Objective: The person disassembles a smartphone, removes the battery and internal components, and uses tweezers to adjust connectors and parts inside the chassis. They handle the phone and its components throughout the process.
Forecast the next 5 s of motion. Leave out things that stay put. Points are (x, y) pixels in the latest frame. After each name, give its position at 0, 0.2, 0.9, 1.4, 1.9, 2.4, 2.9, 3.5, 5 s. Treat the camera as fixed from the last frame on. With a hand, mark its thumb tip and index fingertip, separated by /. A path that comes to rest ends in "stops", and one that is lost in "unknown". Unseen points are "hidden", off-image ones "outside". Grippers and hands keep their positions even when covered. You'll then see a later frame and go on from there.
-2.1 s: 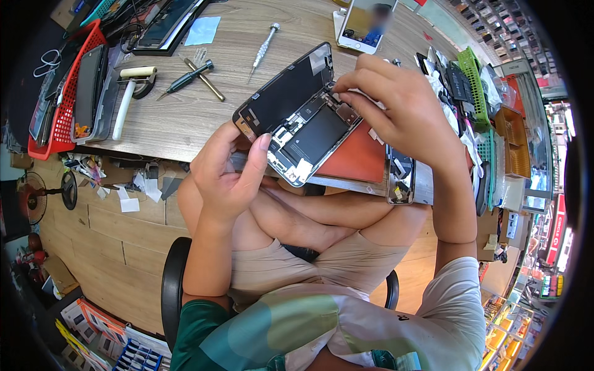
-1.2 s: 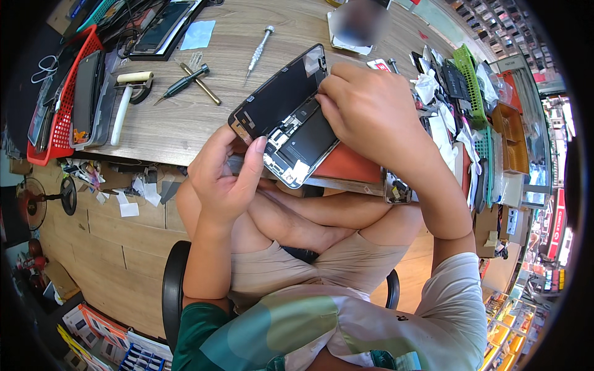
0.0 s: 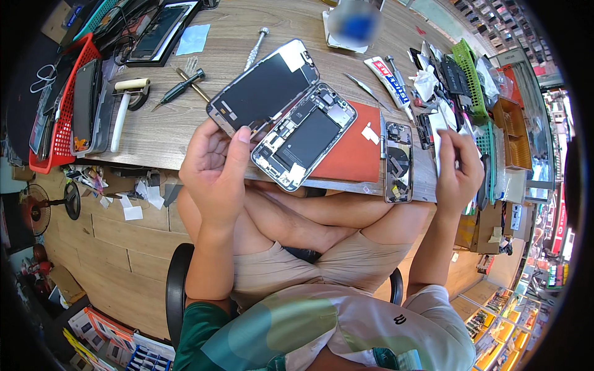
black phone display panel: (264, 89) (248, 84) (244, 94) (249, 89) (256, 84) stops
open smartphone chassis with black battery: (304, 136) (304, 136) (304, 136) (304, 136) (304, 136) (304, 136) (310, 140) (312, 140) (323, 146)
left hand: (242, 130)/(231, 108) (226, 123)/(221, 105) (234, 126)/(199, 97) (240, 132)/(206, 98) (232, 127)/(208, 92) (301, 190)/(250, 120) (311, 196)/(270, 126) (292, 205)/(270, 139) (303, 202)/(300, 167)
right hand: (443, 136)/(443, 134) (457, 166)/(453, 165) (445, 169)/(441, 173) (443, 169)/(440, 172) (440, 168)/(438, 171) (443, 169)/(440, 172) (444, 170)/(441, 172) (444, 168)/(441, 171) (352, 168)/(323, 155)

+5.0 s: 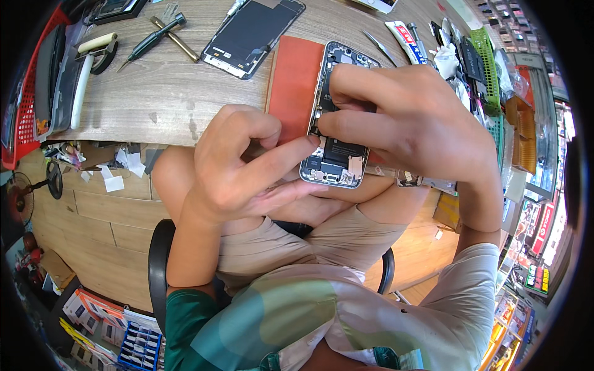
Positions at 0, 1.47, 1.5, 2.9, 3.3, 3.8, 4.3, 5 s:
left hand: (305, 182)/(308, 140) (302, 188)/(306, 146) (302, 188)/(306, 146) (298, 181)/(303, 142) (297, 181)/(304, 144) (294, 179)/(305, 143) (293, 179)/(305, 141) (298, 180)/(303, 139)
right hand: (370, 146)/(340, 127) (335, 237)/(317, 138) (339, 237)/(316, 137) (313, 222)/(322, 119) (319, 224)/(317, 124) (362, 206)/(320, 117) (361, 212)/(320, 120) (379, 106)/(377, 87)

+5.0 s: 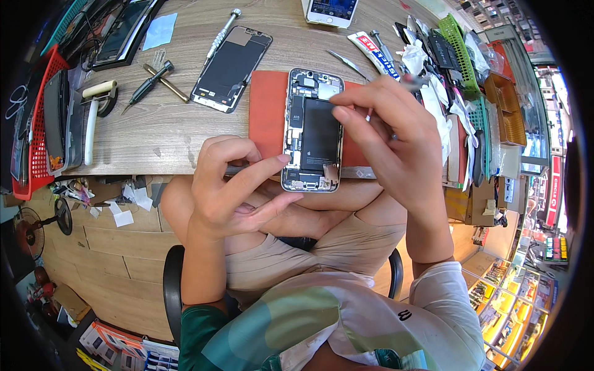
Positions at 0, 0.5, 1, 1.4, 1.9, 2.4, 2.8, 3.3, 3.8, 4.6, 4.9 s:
right hand: (343, 116)/(337, 100) (324, 96)/(327, 90) (320, 94)/(325, 85) (321, 96)/(326, 86) (342, 81)/(342, 74) (324, 98)/(325, 94) (323, 93)/(326, 87) (325, 93)/(326, 87) (319, 102)/(319, 94) (321, 84)/(323, 75) (322, 87)/(322, 79)

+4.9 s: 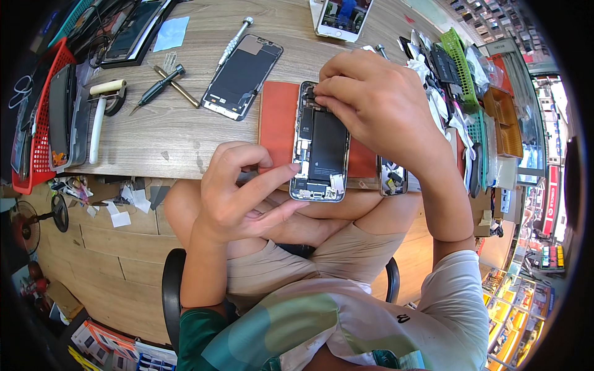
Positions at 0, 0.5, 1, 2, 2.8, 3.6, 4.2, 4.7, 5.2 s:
right hand: (330, 100)/(330, 92) (330, 119)/(329, 108) (332, 112)/(335, 102) (325, 117)/(324, 102) (320, 96)/(324, 85) (330, 100)/(331, 91) (334, 118)/(336, 109) (330, 107)/(333, 101) (335, 114)/(336, 104)

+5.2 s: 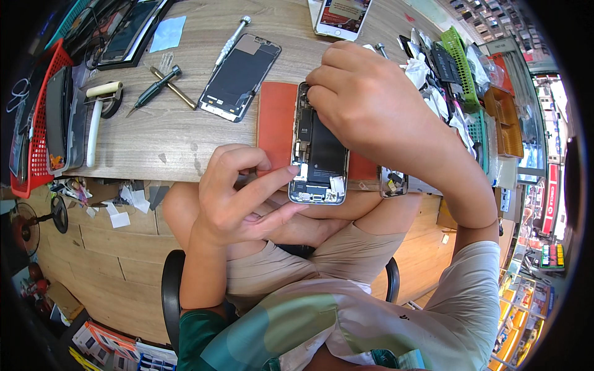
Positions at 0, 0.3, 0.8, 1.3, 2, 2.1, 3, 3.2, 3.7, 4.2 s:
right hand: (335, 114)/(336, 105) (330, 119)/(331, 111) (330, 116)/(331, 107) (330, 122)/(332, 112) (331, 110)/(331, 102) (331, 111)/(330, 102) (328, 128)/(330, 118) (326, 129)/(328, 118) (331, 103)/(333, 98) (327, 107)/(334, 103)

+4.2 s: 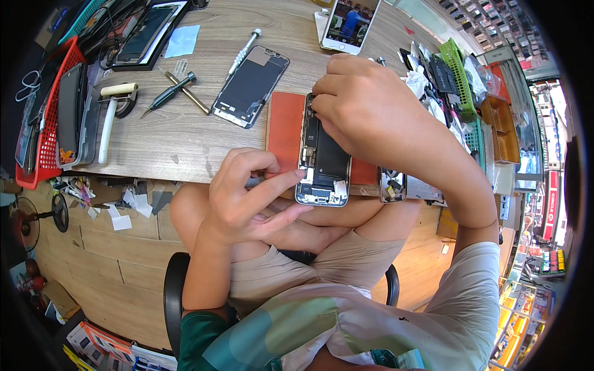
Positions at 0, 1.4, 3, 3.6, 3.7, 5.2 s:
left hand: (299, 203)/(300, 173) (297, 202)/(297, 172) (294, 202)/(293, 173) (296, 219)/(277, 167) (296, 218)/(275, 165) (296, 122)/(295, 92)
right hand: (331, 117)/(337, 113) (337, 98)/(332, 87) (381, 47)/(376, 11) (387, 61)/(387, 31) (388, 61)/(388, 32) (390, 62)/(388, 56)

